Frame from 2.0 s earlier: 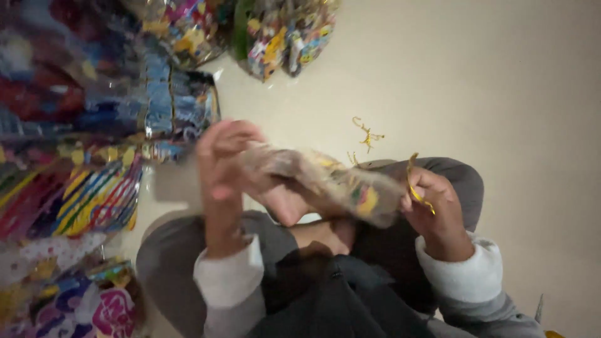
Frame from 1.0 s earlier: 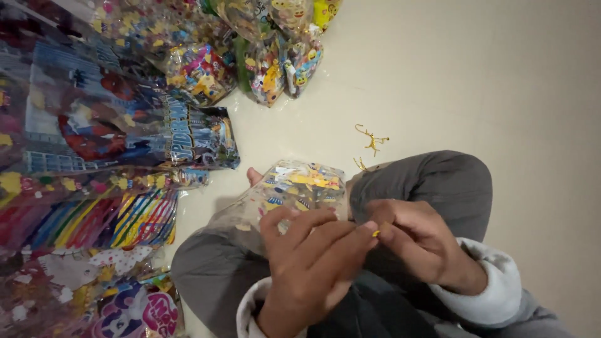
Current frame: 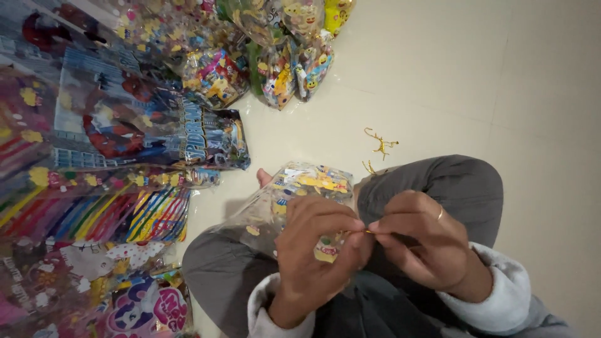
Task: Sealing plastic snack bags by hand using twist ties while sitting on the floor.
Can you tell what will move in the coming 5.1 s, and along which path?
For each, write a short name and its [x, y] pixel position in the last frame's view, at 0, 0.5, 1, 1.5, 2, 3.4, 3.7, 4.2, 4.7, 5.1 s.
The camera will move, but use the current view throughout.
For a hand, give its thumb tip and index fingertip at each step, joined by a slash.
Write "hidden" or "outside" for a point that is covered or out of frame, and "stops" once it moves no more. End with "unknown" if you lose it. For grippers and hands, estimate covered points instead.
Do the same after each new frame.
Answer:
gold twist tie: [366, 230] [357, 222] [305, 213] [309, 197] [322, 191] [312, 210] [319, 210] [284, 194] [292, 192] [322, 189]
gold twist tie: [369, 230] [362, 210] [384, 189] [356, 170] stops
left hand: [364, 238]/[359, 226] [357, 234]/[343, 226] [308, 222]/[287, 219] [306, 212]/[293, 209] [307, 200]/[310, 199] [305, 204]/[304, 197] [305, 202]/[304, 205] [261, 189]/[261, 185] [253, 187]/[263, 190] [295, 182]/[300, 180]
right hand: [378, 239]/[376, 227] [383, 237]/[384, 225] [409, 196]/[409, 193] [384, 159]/[388, 133] [347, 193]/[332, 178] [326, 217]/[324, 223] [335, 212]/[333, 222] [384, 145]/[383, 154] [391, 133]/[384, 116] [341, 193]/[331, 167]

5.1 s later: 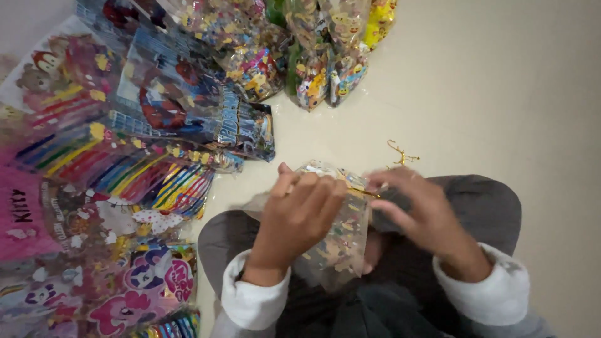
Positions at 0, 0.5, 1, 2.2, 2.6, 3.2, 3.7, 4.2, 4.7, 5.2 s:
clear cupcake-print snack bag: [338, 225] [338, 225] [336, 174] [314, 167] [317, 170] [348, 183] [355, 173] [328, 173] [326, 160] [328, 162]
gold twist tie: [361, 192] [388, 193] hidden [362, 175] [366, 160] hidden hidden hidden [337, 178] [339, 182]
left hand: [338, 180]/[344, 178] [211, 207]/[187, 197] [324, 169]/[291, 162] [336, 159]/[313, 158] [334, 167]/[326, 168] [353, 172]/[325, 151] [343, 183]/[329, 168] [348, 193]/[344, 190] [338, 178]/[325, 182] [341, 177]/[335, 187]
right hand: [377, 200]/[371, 174] [397, 210]/[389, 208] [338, 201]/[333, 197] [368, 189]/[362, 185] [374, 168]/[374, 168] [349, 173]/[351, 159] [344, 189]/[350, 177] [343, 187]/[346, 180] [344, 185]/[347, 178] [344, 190]/[342, 186]

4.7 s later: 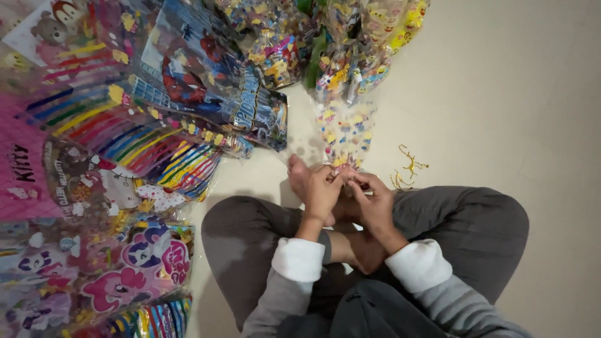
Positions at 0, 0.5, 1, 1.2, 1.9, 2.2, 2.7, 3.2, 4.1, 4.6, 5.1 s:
clear cupcake-print snack bag: [344, 155] [343, 157] [350, 158] [348, 158] [366, 154] [363, 155] [362, 156] [369, 165] [370, 163] [369, 165] [369, 180]
left hand: [346, 175]/[332, 179] [345, 176]/[337, 185] [345, 178]/[349, 182] [345, 177]/[348, 177] [347, 180]/[348, 169] [357, 180]/[349, 171] [348, 177]/[345, 175] [345, 182]/[340, 179] [349, 182]/[345, 180] [352, 182]/[353, 176] [348, 181]/[345, 180]
right hand: [349, 184]/[354, 176] [351, 189]/[350, 184] [351, 181]/[353, 175] [348, 186]/[350, 180] [346, 181]/[351, 173] [357, 172]/[355, 168] [361, 177]/[371, 171] [363, 190]/[366, 182] [357, 180]/[361, 169] [351, 180]/[357, 167] [369, 174]/[363, 170]

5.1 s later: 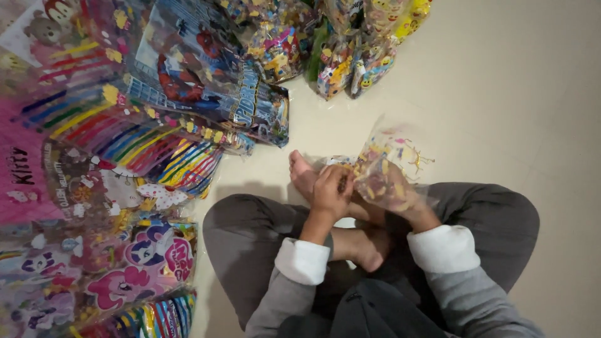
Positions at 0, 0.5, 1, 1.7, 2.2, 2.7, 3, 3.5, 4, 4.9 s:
clear cupcake-print snack bag: [376, 177] [357, 202] [356, 208] [362, 209] [363, 197] [374, 180] [383, 138] [374, 121] [373, 69] [315, 65]
left hand: [353, 178]/[350, 176] [352, 182]/[345, 178] [353, 194]/[345, 182] [348, 191]/[345, 185] [345, 182]/[342, 174] [349, 174]/[345, 166] [339, 174]/[330, 162] [343, 180]/[340, 178] stops
right hand: [376, 170]/[370, 166] [353, 194]/[350, 174] [348, 188]/[352, 179] [352, 203]/[350, 189] [375, 204]/[362, 176] [375, 179]/[377, 157] [377, 167]/[400, 141] [383, 138]/[391, 120] [388, 76]/[393, 62] [330, 81]/[341, 76]

